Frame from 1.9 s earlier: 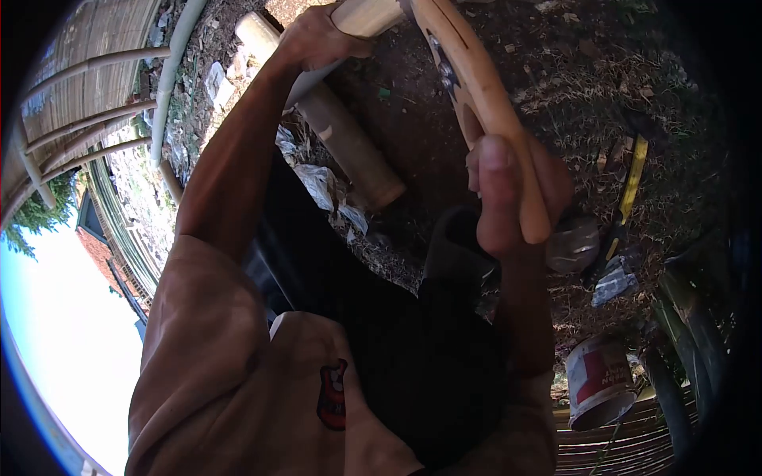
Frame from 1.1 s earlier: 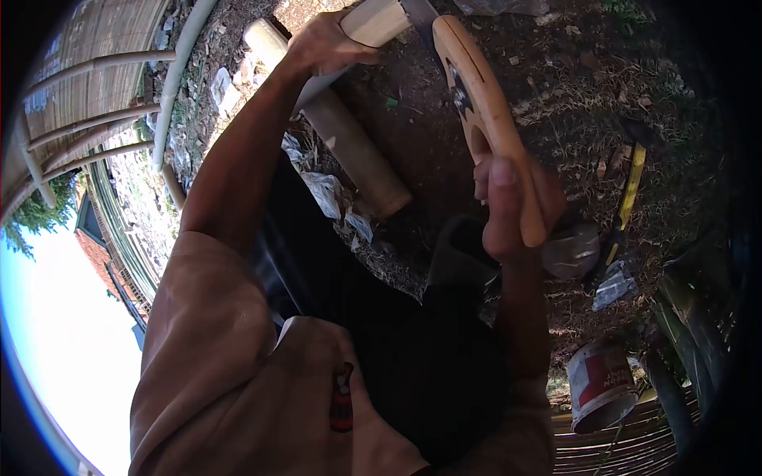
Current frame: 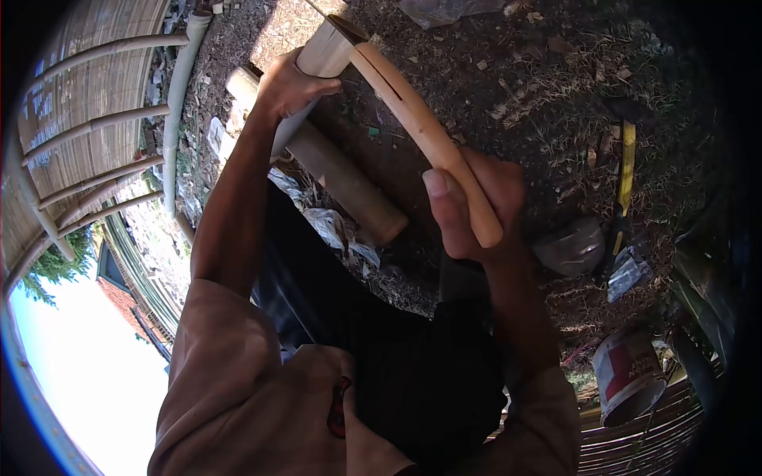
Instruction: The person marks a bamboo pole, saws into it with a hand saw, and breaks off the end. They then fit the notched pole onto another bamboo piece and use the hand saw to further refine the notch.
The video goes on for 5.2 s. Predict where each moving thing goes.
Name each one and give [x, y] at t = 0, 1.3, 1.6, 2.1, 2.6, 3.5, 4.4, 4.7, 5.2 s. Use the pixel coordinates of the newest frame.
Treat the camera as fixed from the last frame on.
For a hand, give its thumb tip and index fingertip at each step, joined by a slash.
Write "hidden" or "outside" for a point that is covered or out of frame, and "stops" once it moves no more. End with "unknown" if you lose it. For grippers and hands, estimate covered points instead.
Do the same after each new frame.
hand saw with wooden handle: [375, 69] [448, 110] [449, 117] [479, 135] [476, 155] [370, 68] [349, 42] [564, 165] [608, 131]
long bamboo pole with notched end: [289, 125] [236, 168] [236, 173] [234, 163] [235, 161] [239, 160] [234, 155] [242, 161] [256, 175]
left hand: [342, 91]/[328, 61] [338, 74]/[312, 43] [338, 73]/[314, 44] [331, 68]/[308, 43] [332, 70]/[309, 43] [331, 66]/[304, 40] [324, 65]/[299, 39] [333, 69]/[304, 49] [362, 90]/[318, 65]
right hand: [445, 192]/[451, 190] [553, 314]/[525, 281] [552, 308]/[528, 281] [582, 355]/[566, 304] [554, 350]/[556, 299] [491, 188]/[489, 209] [428, 121]/[438, 150] [592, 349]/[612, 340] [631, 366]/[617, 337]

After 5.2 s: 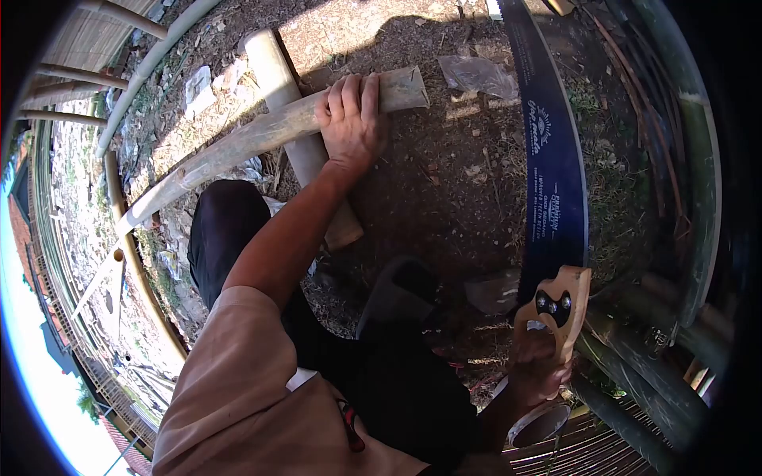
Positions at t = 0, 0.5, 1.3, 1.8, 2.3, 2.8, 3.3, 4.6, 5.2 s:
hand saw with wooden handle: [556, 208] [469, 182] [468, 188] [467, 198] [468, 201] [469, 147] [468, 166] [468, 118] [497, 120]
long bamboo pole with notched end: [256, 137] [243, 116] [240, 115] [239, 115] [237, 116] [237, 115] [238, 112] [248, 113] [257, 96]
left hand: [387, 110]/[374, 73] [366, 78]/[353, 46] [365, 79]/[352, 49] [363, 79]/[352, 49] [363, 79]/[353, 48] [364, 80]/[351, 48] [367, 76]/[353, 48] [366, 83]/[350, 49] [366, 73]/[351, 41]
right hand: [555, 371]/[538, 354] [514, 322]/[494, 308] [506, 337]/[504, 305] [497, 353]/[500, 317] [505, 340]/[491, 312] [525, 286]/[494, 279] [524, 309]/[509, 290] [532, 212]/[509, 227] [533, 259]/[526, 248]

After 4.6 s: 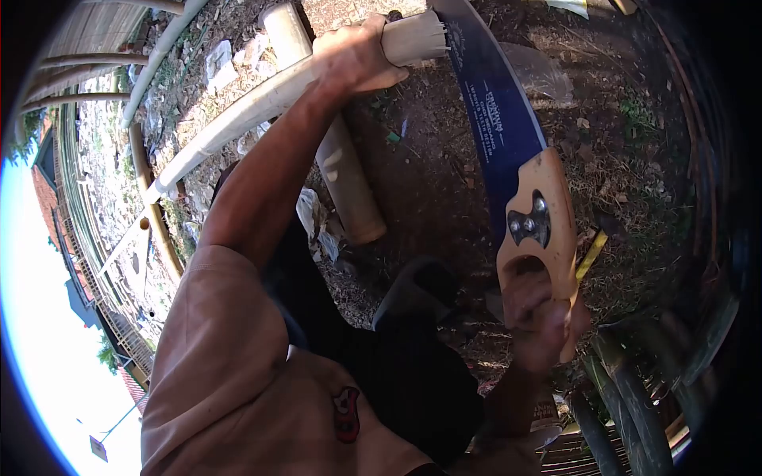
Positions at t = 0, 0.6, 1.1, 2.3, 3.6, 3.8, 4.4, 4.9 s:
hand saw with wooden handle: [514, 145] [486, 138] [499, 135] [523, 177] [504, 227] [519, 253] [505, 190] [510, 199]
long bamboo pole with notched end: [262, 102] [270, 86] [374, 34] [286, 110] [272, 144] [271, 143] [272, 141] [271, 136]
left hand: [398, 69]/[380, 29] [398, 58]/[381, 19] [398, 63]/[378, 19] [440, 94]/[400, 51] [447, 101]/[403, 69] [443, 105]/[406, 76] [440, 126]/[405, 85] [411, 131]/[400, 92]
right hand: [563, 284]/[535, 285] [547, 343]/[546, 316] [578, 300]/[573, 265] [564, 352]/[558, 302] [544, 378]/[548, 341] [549, 391]/[557, 357] [535, 348]/[527, 315] [529, 347]/[521, 311]

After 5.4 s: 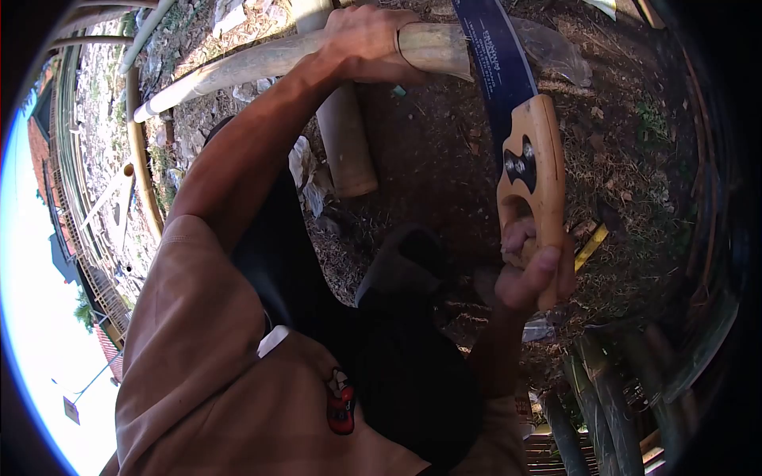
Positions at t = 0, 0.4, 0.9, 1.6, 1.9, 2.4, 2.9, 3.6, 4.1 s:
hand saw with wooden handle: [514, 107] [511, 167] [559, 190] [554, 174] [554, 174] [554, 174] [554, 174] [557, 186] [503, 150]
long bamboo pole with notched end: [262, 62] [272, 54] [284, 81] [287, 91] [297, 94] [295, 94] [270, 121] [287, 58] [329, 29]
left hand: [413, 79]/[414, 37] [415, 68]/[420, 21] [411, 97]/[418, 46] [412, 110]/[414, 62] [420, 117]/[419, 68] [420, 114]/[418, 72] [401, 158]/[419, 102] [444, 63]/[445, 8] [462, 35]/outside
right hand: [544, 269]/[517, 242] [538, 324]/[516, 292] [502, 298]/[546, 294] [472, 93]/[473, 79] [471, 93]/[470, 79] [461, 87]/[463, 76] [483, 185]/[499, 157] [494, 305]/[506, 296] [471, 326]/[482, 310]

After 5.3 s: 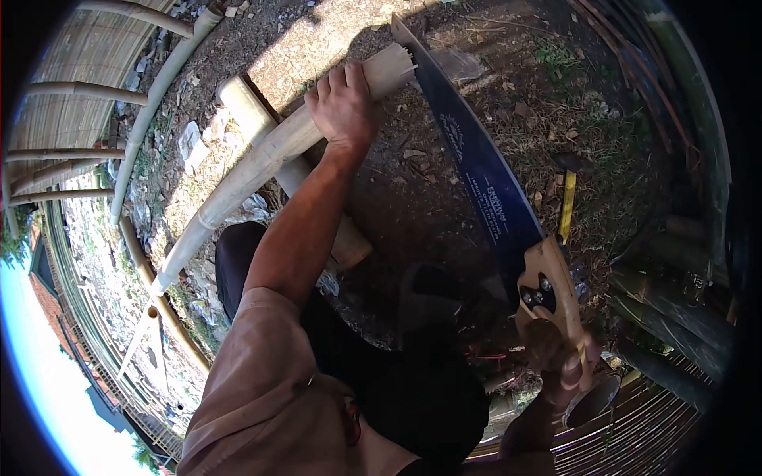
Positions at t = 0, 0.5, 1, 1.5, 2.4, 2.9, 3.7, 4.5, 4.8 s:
hand saw with wooden handle: [502, 208] [498, 250] [526, 151] [523, 143] stops
long bamboo pole with notched end: [262, 161] [238, 175] [259, 218] [274, 208] [312, 177] [273, 150] [259, 156] [262, 180] [261, 192]
left hand: [369, 97]/[352, 67] [342, 103]/[321, 79] [378, 178]/[377, 133] [388, 173]/[380, 134] [369, 164]/[372, 132] [375, 119]/[347, 78] [357, 102]/[328, 63] [376, 126]/[334, 90] [384, 129]/[339, 104]
right hand: [564, 366]/[549, 344] [552, 393]/[550, 377] [486, 246]/[516, 201] [430, 129]/[432, 127] [435, 268]/[452, 251] [431, 271]/[445, 258] [425, 269]/[437, 259] [438, 268]/[453, 253] [485, 249]/[497, 221]

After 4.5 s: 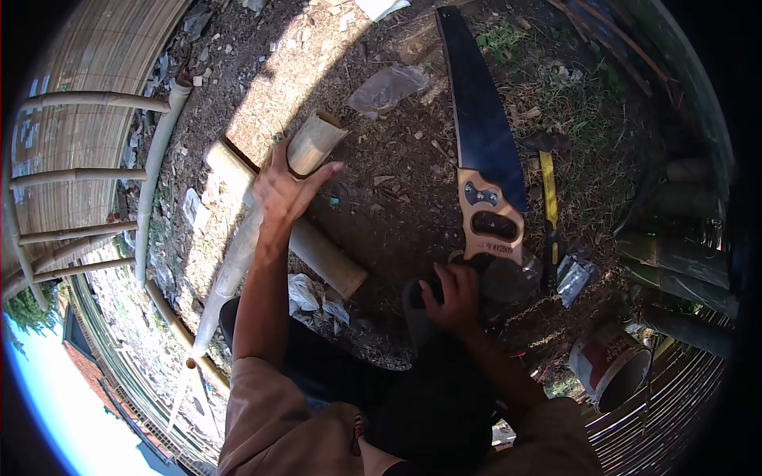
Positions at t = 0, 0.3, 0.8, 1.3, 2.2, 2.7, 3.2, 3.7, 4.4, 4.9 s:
hand saw with wooden handle: [486, 140] [486, 140] [487, 196] [435, 214] [482, 215] [459, 230] [481, 211] [494, 212] [426, 166] [403, 161]
long bamboo pole with notched end: [248, 238] [249, 248] [257, 238] [259, 238] [258, 233] [260, 235] [258, 234] [256, 234] [254, 238] [204, 312]
left hand: [333, 167]/[290, 143] [339, 169]/[297, 155] [333, 164]/[311, 161] [330, 161]/[310, 155] [323, 153]/[314, 156] [328, 163]/[312, 156] [329, 152]/[314, 161] [329, 148]/[317, 163] [335, 155]/[319, 167] [331, 158]/[315, 169]
right hand: [427, 283]/[438, 266] [469, 255]/[474, 225] [539, 326]/[536, 297] [541, 321]/[539, 283] [582, 343]/[572, 304] [557, 345]/[553, 296] [596, 314]/[582, 276] [611, 297]/[595, 261] [524, 228]/[513, 206] [525, 248]/[528, 246]

